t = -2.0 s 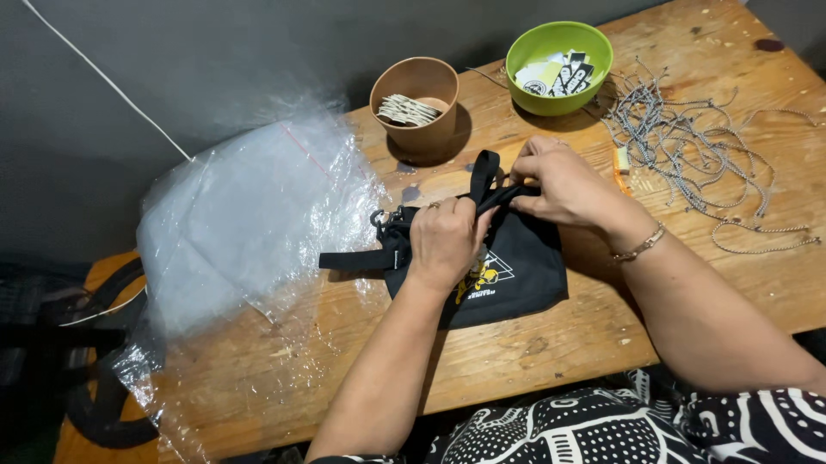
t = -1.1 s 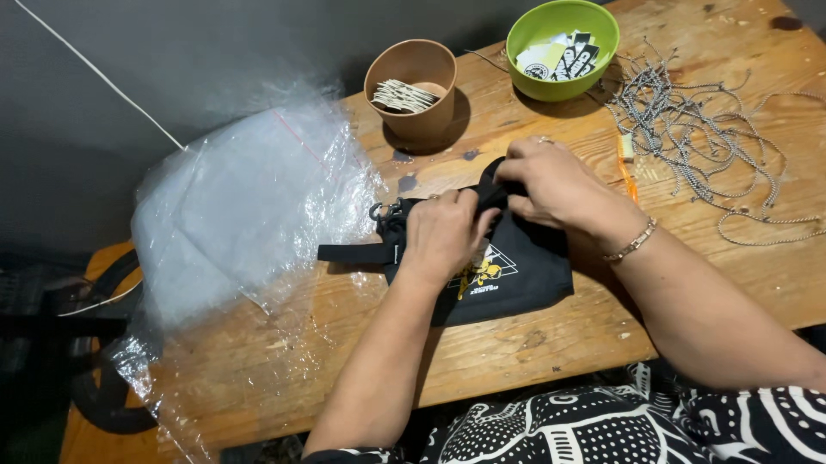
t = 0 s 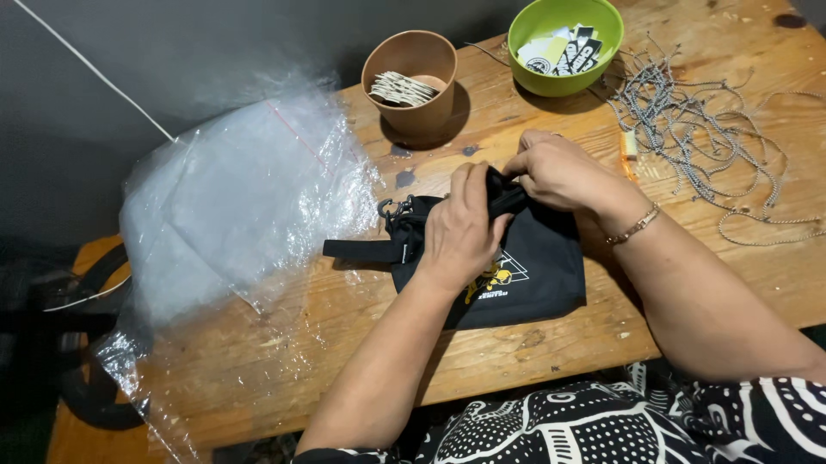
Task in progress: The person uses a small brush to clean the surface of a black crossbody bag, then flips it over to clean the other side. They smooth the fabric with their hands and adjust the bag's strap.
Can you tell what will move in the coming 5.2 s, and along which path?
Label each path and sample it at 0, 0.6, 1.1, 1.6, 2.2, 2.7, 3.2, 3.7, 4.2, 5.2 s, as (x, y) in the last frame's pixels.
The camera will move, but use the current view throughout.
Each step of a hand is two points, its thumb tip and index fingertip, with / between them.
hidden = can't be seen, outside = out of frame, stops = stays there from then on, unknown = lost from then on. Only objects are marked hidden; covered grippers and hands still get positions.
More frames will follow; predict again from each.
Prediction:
left hand: (506, 216)/(485, 166) (506, 219)/(476, 209) (495, 214)/(470, 176) (486, 209)/(459, 206) (473, 197)/(441, 195) (468, 188)/(438, 194) (452, 189)/(430, 200) (443, 183)/(427, 170) (525, 255)/(478, 186) (542, 268)/(491, 170)
right hand: (522, 178)/(505, 180) (518, 206)/(504, 189) (509, 218)/(510, 198) (501, 205)/(507, 184) (479, 177)/(513, 179) (477, 171)/(513, 179) (504, 189)/(521, 185) (494, 184)/(531, 193) (502, 190)/(520, 182) (506, 234)/(524, 229)

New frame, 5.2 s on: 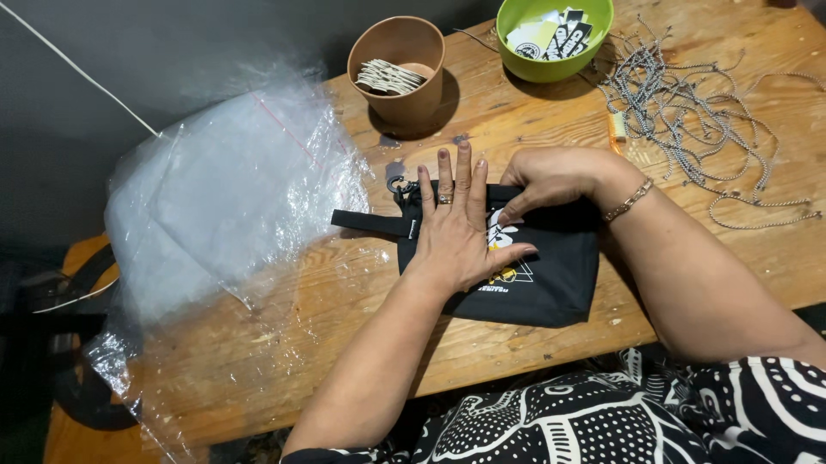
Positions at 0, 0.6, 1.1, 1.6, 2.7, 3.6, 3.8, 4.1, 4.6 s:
left hand: (535, 257)/(483, 159) (539, 252)/(479, 155) (536, 251)/(481, 154) (519, 232)/(463, 201) (464, 175)/(443, 182) (460, 205)/(445, 196) (459, 206)/(447, 190) (458, 204)/(455, 187) (455, 201)/(440, 197)
right hand: (500, 224)/(517, 219) (482, 221)/(476, 201) (477, 222)/(490, 214) (492, 212)/(519, 209) (473, 159)/(501, 180) (470, 161)/(500, 179) (470, 163)/(500, 180) (471, 160)/(501, 178) (478, 163)/(506, 176)

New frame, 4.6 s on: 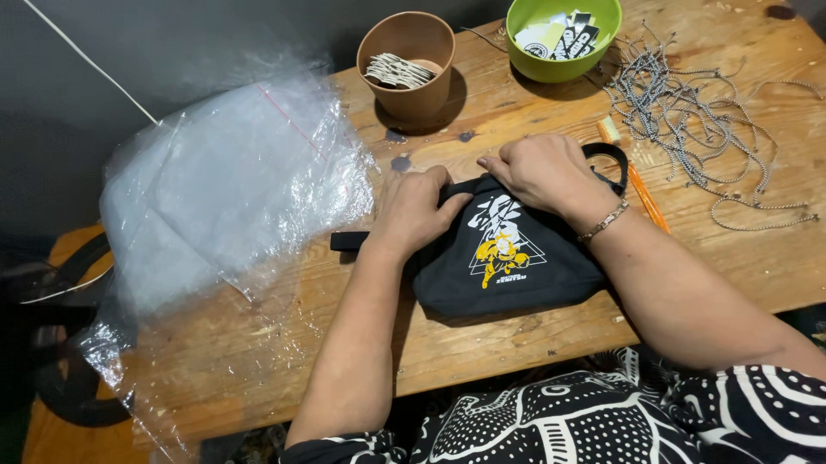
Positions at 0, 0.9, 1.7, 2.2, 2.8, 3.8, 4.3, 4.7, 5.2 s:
black crossbody bag with printed graphic: (502, 245) (495, 239) (486, 234) (486, 244) (490, 237) (480, 224) (478, 222) (475, 217) (476, 207)
left hand: (460, 197)/(445, 193) (447, 178)/(424, 188) (538, 245)/(476, 151) (540, 235)/(470, 153) (528, 216)/(458, 151) (531, 220)/(485, 163) (524, 216)/(485, 162) (522, 210)/(481, 158) (494, 198)/(476, 155)
right hand: (483, 160)/(510, 175) (485, 157)/(513, 168) (488, 186)/(492, 171) (488, 199)/(502, 207) (496, 201)/(486, 169) (496, 164)/(517, 157) (510, 178)/(513, 171) (522, 162)/(511, 140) (483, 138)/(504, 91)

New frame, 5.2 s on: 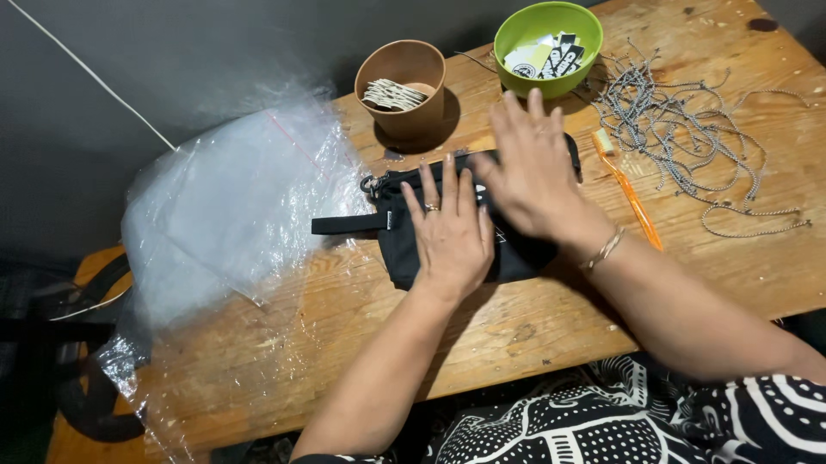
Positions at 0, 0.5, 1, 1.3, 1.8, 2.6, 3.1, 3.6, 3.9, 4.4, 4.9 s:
black crossbody bag with printed graphic: (470, 220) (467, 221) (467, 222) (467, 222) (465, 223) (466, 223) (463, 223) (463, 222) (464, 223) (473, 228) (491, 214)
left hand: (486, 211)/(468, 171) (476, 217)/(463, 174) (477, 222)/(463, 178) (477, 231)/(470, 179) (481, 227)/(459, 183) (498, 220)/(465, 174) (492, 234)/(465, 183) (488, 238)/(462, 181) (471, 206)/(451, 182) (442, 202)/(411, 178) (432, 210)/(403, 186)
right hand: (473, 155)/(492, 110) (443, 217)/(472, 157) (443, 227)/(470, 164) (439, 227)/(470, 161) (458, 197)/(486, 142) (472, 202)/(478, 142) (445, 216)/(453, 171) (468, 215)/(469, 172) (496, 162)/(502, 126) (500, 169)/(522, 136) (523, 148)/(525, 119)

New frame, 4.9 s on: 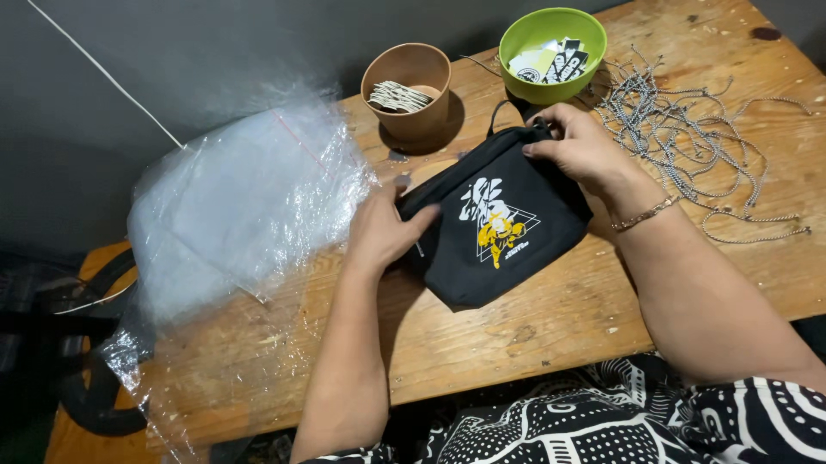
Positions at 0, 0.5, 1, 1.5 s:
black crossbody bag with printed graphic: (494, 217) (509, 226) (535, 217) (533, 218)
left hand: (436, 211)/(408, 188) (435, 214)/(427, 195) (442, 211)/(430, 184) (421, 176)/(419, 197)
right hand: (527, 152)/(530, 123) (499, 163)/(507, 135) (461, 230)/(467, 215) (463, 207)/(466, 200)

